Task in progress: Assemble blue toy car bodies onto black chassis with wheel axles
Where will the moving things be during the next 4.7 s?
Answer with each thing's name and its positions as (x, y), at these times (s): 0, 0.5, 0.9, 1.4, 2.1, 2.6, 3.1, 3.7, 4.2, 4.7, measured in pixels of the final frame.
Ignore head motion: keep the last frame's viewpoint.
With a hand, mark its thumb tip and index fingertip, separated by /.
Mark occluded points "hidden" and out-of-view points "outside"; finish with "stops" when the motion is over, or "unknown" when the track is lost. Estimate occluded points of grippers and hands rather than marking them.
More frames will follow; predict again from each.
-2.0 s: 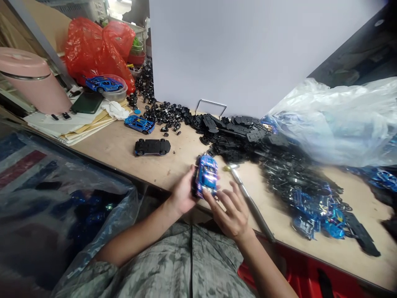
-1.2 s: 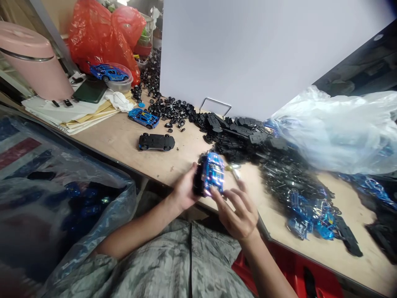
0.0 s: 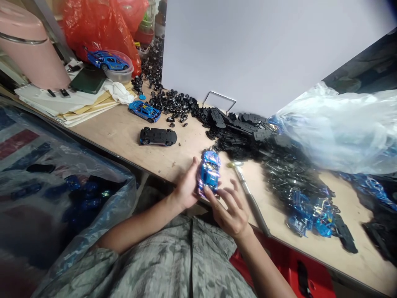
blue toy car body: (210, 171) (213, 171) (212, 171) (215, 170) (213, 171) (209, 180) (210, 183) (212, 184) stops
black toy car chassis with wheels: (200, 177) (201, 176) (202, 176) hidden hidden (210, 175) (211, 179) (211, 179) (212, 179) (213, 176)
left hand: (195, 158)/(219, 162) (196, 157)/(220, 160) (197, 157)/(220, 161) (217, 166)/(222, 170) (221, 178)/(218, 177) (213, 188)/(213, 176) (213, 185)/(209, 180) (213, 184)/(207, 180) (213, 186)/(209, 180) (218, 180)/(210, 172)
right hand: (216, 199)/(208, 189) (217, 197)/(208, 187) (218, 197)/(209, 186) (219, 200)/(210, 189) (217, 199)/(217, 187) (217, 185)/(218, 177) (216, 190)/(216, 183) stops

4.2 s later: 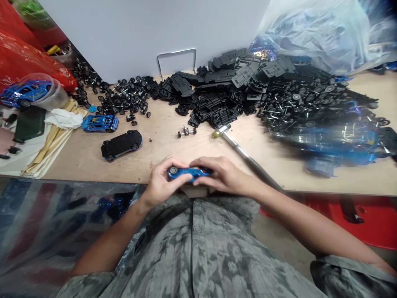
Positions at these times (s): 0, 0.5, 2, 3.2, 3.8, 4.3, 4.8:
blue toy car body: (190, 173) (188, 172) (197, 169) (188, 172) (185, 170) (209, 171) (220, 162)
black toy car chassis with wheels: (187, 168) (184, 166) (197, 174) (190, 163) (187, 162) (205, 163) (214, 163)
small hammer with yellow tip: (247, 156) (247, 156) (247, 156) (233, 176) (233, 182) (246, 154) (255, 161)
left hand: (191, 175)/(186, 171) (188, 169)/(184, 161) (201, 173)/(203, 163) (194, 160)/(185, 158) (192, 159)/(182, 156) (210, 158)/(205, 161) (221, 173)/(218, 142)
right hand: (194, 184)/(189, 170) (195, 181)/(188, 169) (207, 172)/(204, 164) (248, 195)/(241, 176) (247, 210)/(242, 192) (243, 170)/(244, 147) (216, 173)/(220, 142)

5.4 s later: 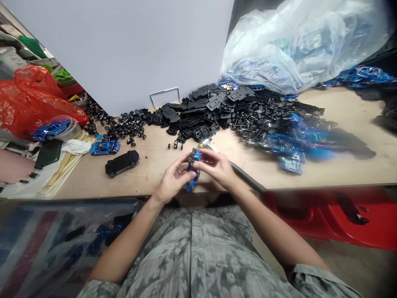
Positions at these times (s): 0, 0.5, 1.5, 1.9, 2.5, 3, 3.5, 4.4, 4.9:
blue toy car body: (194, 171) (188, 174) (180, 178) (179, 177) (174, 178) (180, 180) (188, 165) (192, 152) (178, 162)
black toy car chassis with wheels: (189, 168) (187, 167) (179, 173) (177, 172) (173, 174) (178, 174) (180, 175) (179, 164) (178, 174)
small hammer with yellow tip: (234, 167) (234, 167) (234, 167) (234, 167) (226, 162) (180, 191) stops
left hand: (196, 173)/(193, 153) (190, 173)/(193, 164) (184, 181)/(183, 172) (180, 178)/(178, 173) (175, 181)/(175, 173) (177, 184)/(171, 178) (179, 163)/(188, 156) (169, 163)/(182, 154) (172, 163)/(181, 158)
right hand: (193, 166)/(194, 152) (194, 170)/(192, 154) (190, 179)/(187, 173) (185, 178)/(184, 173) (235, 172)/(238, 172) (193, 185)/(193, 167) (185, 195)/(189, 158) (210, 174)/(197, 165) (194, 188)/(177, 182)

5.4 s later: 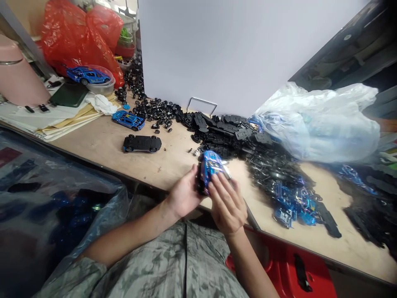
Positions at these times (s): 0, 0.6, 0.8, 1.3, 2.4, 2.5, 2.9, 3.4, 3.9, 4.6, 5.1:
blue toy car body: (212, 169) (209, 169) (209, 169) (209, 169) (211, 170) (210, 170) (211, 169) (210, 168) (208, 166) (201, 180) (198, 184)
left hand: (197, 165)/(213, 167) (196, 166)/(213, 164) (196, 165)/(213, 164) (194, 163)/(212, 160) (192, 164)/(214, 161) (192, 163)/(215, 162) (194, 162)/(216, 161) (196, 160)/(216, 165) (213, 174)/(214, 165) (200, 185)/(206, 174) (200, 186)/(199, 181)
right hand: (216, 197)/(208, 185) (213, 198)/(204, 185) (212, 197)/(203, 185) (210, 197)/(202, 185) (212, 197)/(205, 188) (211, 197)/(204, 188) (212, 197)/(204, 187) (211, 196)/(204, 186) (212, 196)/(205, 186) (207, 189)/(214, 169) (202, 190)/(202, 182)

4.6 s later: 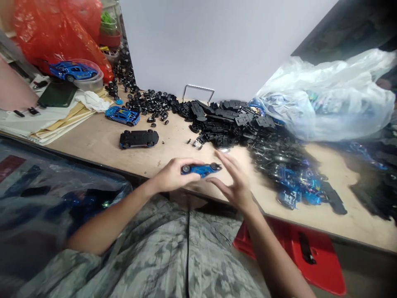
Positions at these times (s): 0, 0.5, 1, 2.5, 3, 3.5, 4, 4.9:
black toy car chassis with wheels: (200, 166) (196, 170) (197, 169) (197, 167) (199, 165) (202, 177) (203, 180) (202, 169)
small hammer with yellow tip: (235, 189) (235, 189) (235, 189) (235, 189) (235, 189) (235, 189) (235, 189) (269, 188)
left hand: (201, 176)/(206, 165) (201, 176)/(199, 171) (200, 173)/(196, 169) (198, 179)/(194, 165) (199, 167)/(197, 159) (199, 179)/(205, 169) (201, 180)/(206, 174) (207, 168)/(196, 165)
right hand: (208, 179)/(214, 158) (203, 180)/(202, 172) (204, 179)/(203, 172) (201, 180)/(198, 170) (207, 184)/(201, 175) (210, 181)/(210, 170) (210, 183)/(209, 174) (262, 207)/(257, 197)

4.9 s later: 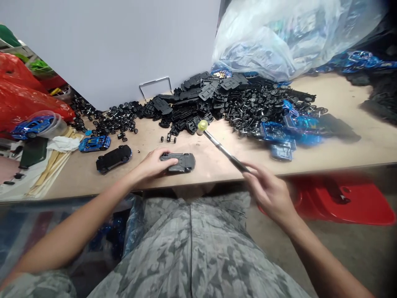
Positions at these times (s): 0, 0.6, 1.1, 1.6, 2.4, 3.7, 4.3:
blue toy car body: (178, 171) (178, 172) (183, 166) (197, 150) (172, 158) (188, 143) (193, 144)
black toy car chassis with wheels: (179, 162) (179, 163) (180, 159) (190, 152) (167, 163) (176, 163) (170, 163)
small hammer with yellow tip: (231, 157) (225, 175) (232, 153) (227, 153) stops
left hand: (179, 160)/(174, 160) (181, 163)/(173, 159) (180, 159)/(176, 156) (189, 155)/(195, 155) (157, 154)/(164, 154) (170, 152)/(182, 148) (165, 150)/(178, 153)
right hand: (243, 175)/(238, 167) (242, 202)/(234, 185) (244, 168)/(242, 154) (194, 165)/(195, 142) (175, 164)/(173, 151) (179, 148)/(176, 145) (191, 150)/(183, 142)

